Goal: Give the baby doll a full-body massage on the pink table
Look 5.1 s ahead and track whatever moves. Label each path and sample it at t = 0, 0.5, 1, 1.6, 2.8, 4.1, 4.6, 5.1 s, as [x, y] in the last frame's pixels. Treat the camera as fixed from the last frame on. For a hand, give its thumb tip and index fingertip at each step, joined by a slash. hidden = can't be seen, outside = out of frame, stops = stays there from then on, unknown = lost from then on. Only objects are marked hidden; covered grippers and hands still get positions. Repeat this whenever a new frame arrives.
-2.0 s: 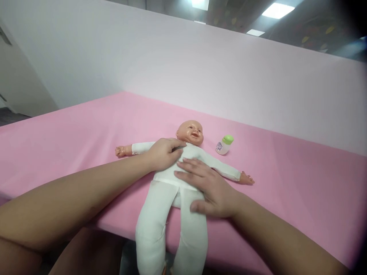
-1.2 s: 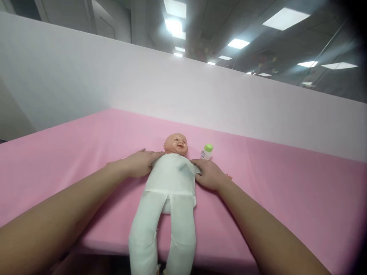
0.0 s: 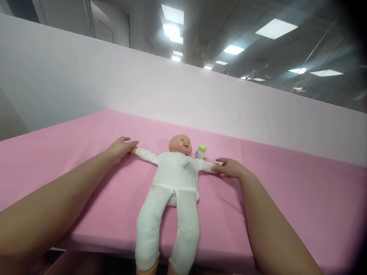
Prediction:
left hand: [139, 142]/[131, 139] [143, 145]/[139, 143] [142, 148]/[138, 145] [141, 148]/[140, 145] [138, 146]/[141, 143] [136, 147]/[134, 143] [137, 149]/[133, 143] [138, 149]/[136, 145]
right hand: [212, 166]/[216, 160] [209, 162]/[212, 164] [213, 162]/[215, 162] [216, 166]/[218, 165] [217, 166]/[219, 166] [218, 164]/[218, 168] [222, 167]/[222, 163] [219, 169]/[217, 165]

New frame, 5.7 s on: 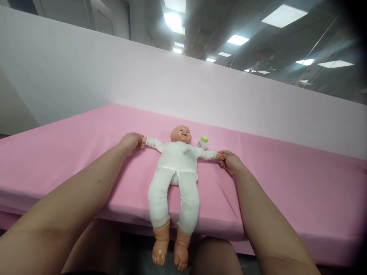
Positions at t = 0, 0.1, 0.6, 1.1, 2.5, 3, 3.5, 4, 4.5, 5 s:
left hand: [144, 139]/[143, 136] [144, 139]/[142, 135] [146, 141]/[143, 136] [143, 138]/[143, 136] [143, 139]/[143, 136] [148, 138]/[145, 136] [144, 138]/[143, 135] [156, 142]/[154, 141] [165, 145]/[166, 138] [164, 157]/[175, 152]
right hand: [217, 156]/[219, 153] [218, 157]/[218, 153] [217, 156]/[218, 153] [219, 151]/[218, 152] [217, 155]/[216, 151] [214, 158]/[217, 159] [220, 152]/[220, 149] [211, 150]/[213, 145] [202, 149]/[205, 139] [192, 162]/[184, 154]

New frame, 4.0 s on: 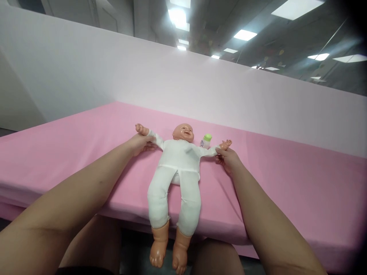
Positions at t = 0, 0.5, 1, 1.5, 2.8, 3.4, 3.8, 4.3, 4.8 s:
left hand: [157, 140]/[156, 139] [166, 143]/[168, 136] [166, 156]/[177, 150] [154, 137]/[152, 133] [153, 136]/[147, 132] [171, 149]/[171, 145] [168, 155]/[175, 153] [153, 136]/[150, 133] [163, 137]/[160, 134]
right hand: [214, 150]/[217, 144] [205, 148]/[208, 138] [194, 161]/[186, 152] [219, 148]/[220, 145] [216, 147]/[216, 144] [198, 155]/[195, 148] [195, 163]/[187, 155] [218, 147]/[222, 144] unknown

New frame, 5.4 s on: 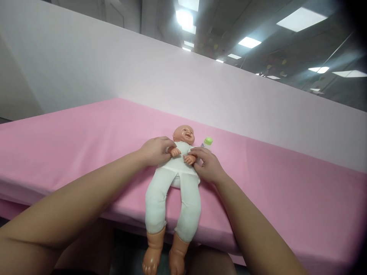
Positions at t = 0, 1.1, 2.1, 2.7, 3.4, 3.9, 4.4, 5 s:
left hand: [171, 153]/[176, 149] [170, 156]/[175, 151] [154, 134]/[150, 133] [168, 157]/[176, 153] [151, 132]/[145, 132] [165, 139]/[164, 135] [167, 161]/[178, 157] [142, 134]/[137, 129]

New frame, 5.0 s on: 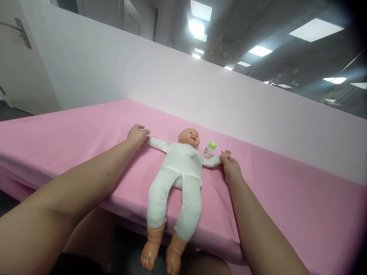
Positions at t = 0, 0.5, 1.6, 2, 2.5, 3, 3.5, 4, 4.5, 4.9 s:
left hand: [149, 134]/[144, 128] [153, 131]/[155, 126] [142, 223]/[151, 203] [173, 165]/[176, 154] [172, 167]/[177, 155] [132, 236]/[136, 211] [145, 200]/[146, 175] [179, 160]/[176, 148] [163, 189]/[164, 167] [141, 229]/[148, 206]
right hand: [219, 155]/[220, 154] [219, 156]/[219, 157] [215, 151]/[217, 145] [194, 159]/[188, 151] [199, 157]/[197, 150] [220, 159]/[224, 156] [213, 150]/[219, 143] [192, 159]/[188, 155] [223, 150]/[227, 145] [220, 162]/[225, 158]

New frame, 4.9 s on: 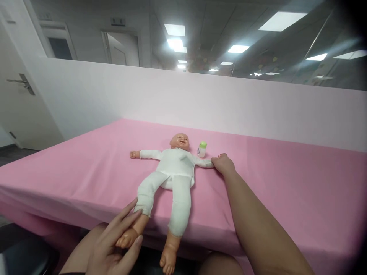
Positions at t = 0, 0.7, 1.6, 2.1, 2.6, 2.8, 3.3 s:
left hand: [138, 233]/[141, 211] [163, 175]/[164, 162] [135, 230]/[137, 208] [139, 207]/[138, 190] [166, 170]/[164, 160] [163, 167]/[159, 159] [134, 230]/[134, 210]
right hand: [213, 160]/[218, 155] [182, 163]/[180, 163] [215, 158]/[221, 155] [209, 148]/[214, 145] [185, 161]/[180, 158] [186, 162]/[179, 155] [212, 157]/[223, 151]

